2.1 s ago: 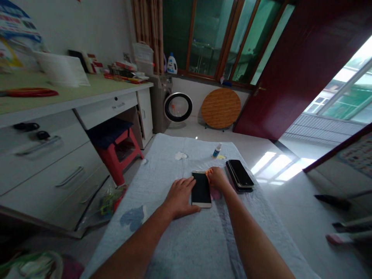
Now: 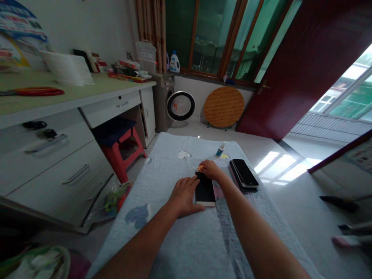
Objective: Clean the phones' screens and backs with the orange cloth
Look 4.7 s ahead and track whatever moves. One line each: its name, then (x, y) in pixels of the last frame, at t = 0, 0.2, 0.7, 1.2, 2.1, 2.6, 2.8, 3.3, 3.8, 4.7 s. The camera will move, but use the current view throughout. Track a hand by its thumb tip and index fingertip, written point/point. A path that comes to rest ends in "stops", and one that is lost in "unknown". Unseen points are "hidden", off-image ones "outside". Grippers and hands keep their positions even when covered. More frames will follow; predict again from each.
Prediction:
small orange cloth: (201, 168) (204, 168) (201, 186) (200, 186) (208, 199) (207, 174) (198, 169) (195, 177) (198, 201) (213, 194)
left hand: (203, 210)/(200, 181) (203, 211)/(201, 181) (202, 211)/(197, 173) (203, 211)/(198, 180) (205, 211)/(199, 179) (203, 210)/(200, 180) (204, 210)/(200, 179) (203, 206)/(193, 171) (200, 204)/(196, 175) (207, 208)/(200, 180)
right hand: (201, 168)/(199, 169) (205, 168)/(203, 169) (201, 188)/(196, 189) (201, 185)/(193, 184) (210, 199)/(205, 202) (208, 175)/(203, 174) (199, 169)/(196, 170) (195, 178)/(193, 181) (198, 203)/(196, 208) (215, 197)/(208, 195)

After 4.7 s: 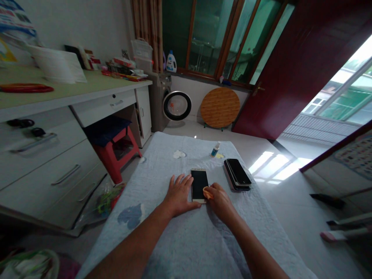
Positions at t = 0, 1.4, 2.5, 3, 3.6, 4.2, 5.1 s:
small orange cloth: (207, 193) (189, 174) (200, 194) (200, 176) (198, 193) (196, 177) (194, 165)
left hand: (201, 207)/(195, 179) (199, 206)/(190, 174) (202, 209)/(197, 180) (204, 203)/(198, 180) (196, 200)/(193, 173) (196, 194)/(197, 183) (198, 200)/(199, 189)
right hand: (209, 196)/(202, 194) (189, 173)/(188, 176) (202, 195)/(196, 198) (202, 176)/(197, 177) (199, 194)/(195, 196) (196, 176)/(192, 178) (197, 166)/(194, 168)

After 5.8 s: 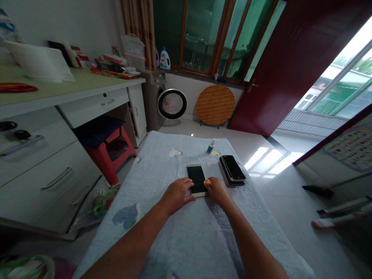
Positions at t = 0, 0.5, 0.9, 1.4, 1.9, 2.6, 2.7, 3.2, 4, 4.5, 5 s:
small orange cloth: (207, 183) (206, 195) (191, 199) (205, 184) (193, 187) (191, 165) (190, 168) (194, 177) (208, 187) (214, 184) (212, 186)
left hand: (194, 199)/(195, 186) (190, 189)/(195, 186) (190, 189)/(196, 188) (194, 198)/(196, 186) (194, 196)/(194, 177) (194, 197)/(195, 178) (194, 197)/(193, 174) (195, 197)/(193, 178) (194, 197)/(192, 178) (194, 197)/(192, 179) (197, 200)/(195, 181)
right hand: (209, 184)/(207, 186) (207, 193)/(204, 193) (191, 195)/(189, 194) (207, 184)/(204, 188) (194, 193)/(193, 195) (192, 167)/(191, 171) (189, 172)/(188, 175) (195, 180)/(193, 184) (208, 188)/(205, 187) (214, 186)/(210, 184) (210, 183)/(207, 183)

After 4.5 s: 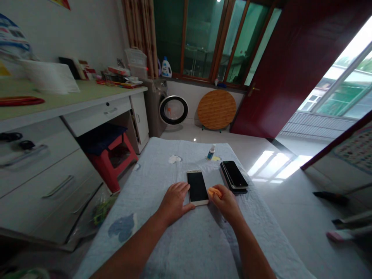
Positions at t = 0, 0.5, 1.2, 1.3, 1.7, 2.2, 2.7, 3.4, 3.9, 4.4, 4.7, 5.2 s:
white and gold smartphone: (197, 188) (196, 186) (184, 182) (185, 183) (191, 190) stops
small orange cloth: (214, 192) (211, 194) (201, 196) (203, 195) (204, 190) (196, 193) (197, 205) (193, 173) (185, 172) (201, 183) (205, 206) (200, 181)
left hand: (194, 207)/(191, 186) (196, 209)/(194, 189) (185, 193)/(181, 174) (185, 193)/(182, 174) (190, 202)/(187, 178) (194, 216)/(190, 189) stops
right hand: (214, 195)/(210, 192) (209, 191)/(206, 191) (199, 196)/(196, 190) (200, 194)/(196, 189) (204, 193)/(200, 188) (200, 196)/(194, 195) (199, 207)/(194, 210) (193, 173)/(192, 176) (185, 174)/(185, 176) (201, 183)/(200, 185) (205, 205)/(202, 207) (202, 182)/(200, 182)

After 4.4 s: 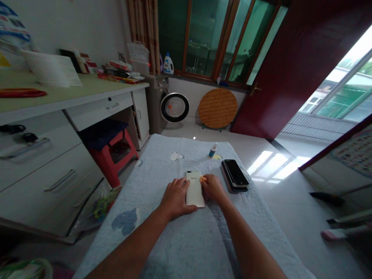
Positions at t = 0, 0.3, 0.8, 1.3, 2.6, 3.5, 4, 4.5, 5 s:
small orange cloth: (203, 180) (206, 202) (202, 178) (190, 170) (194, 172) (190, 169) (189, 167) (203, 176) (207, 198)
left hand: (196, 209)/(192, 183) (196, 209)/(193, 183) (195, 210)/(192, 183) (196, 210)/(192, 184) (196, 208)/(189, 181) (192, 203)/(184, 173) (195, 206)/(189, 177) (196, 206)/(192, 181) (196, 206)/(192, 182)
right hand: (203, 180)/(201, 182) (206, 202)/(204, 204) (204, 180)/(202, 179) (191, 170)/(190, 172) (194, 175)/(191, 177) (185, 190)/(183, 191) (190, 167)/(189, 170) (205, 176)/(203, 180) (209, 201)/(206, 206)

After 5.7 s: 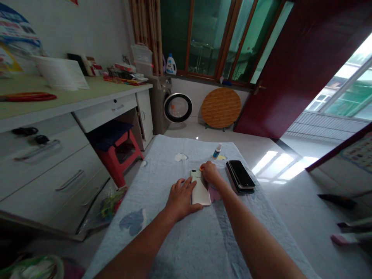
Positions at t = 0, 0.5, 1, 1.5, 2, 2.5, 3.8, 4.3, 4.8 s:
small orange cloth: (202, 168) (189, 171) (205, 179) (209, 199) (208, 202) hidden (203, 177) (194, 169) (201, 169)
left hand: (201, 208)/(197, 182) (201, 207)/(197, 181) (202, 207)/(196, 182) (202, 206)/(196, 182) (196, 192)/(196, 182) (193, 193)/(196, 182) (193, 193)/(197, 182) (198, 208)/(197, 182) (199, 208)/(196, 182)
right hand: (203, 169)/(201, 170) (190, 170)/(188, 172) (207, 180)/(203, 183) (211, 201)/(207, 203) (211, 205)/(207, 209) (193, 202)/(191, 204) (206, 179)/(202, 181) (195, 169)/(194, 169) (202, 169)/(199, 169)

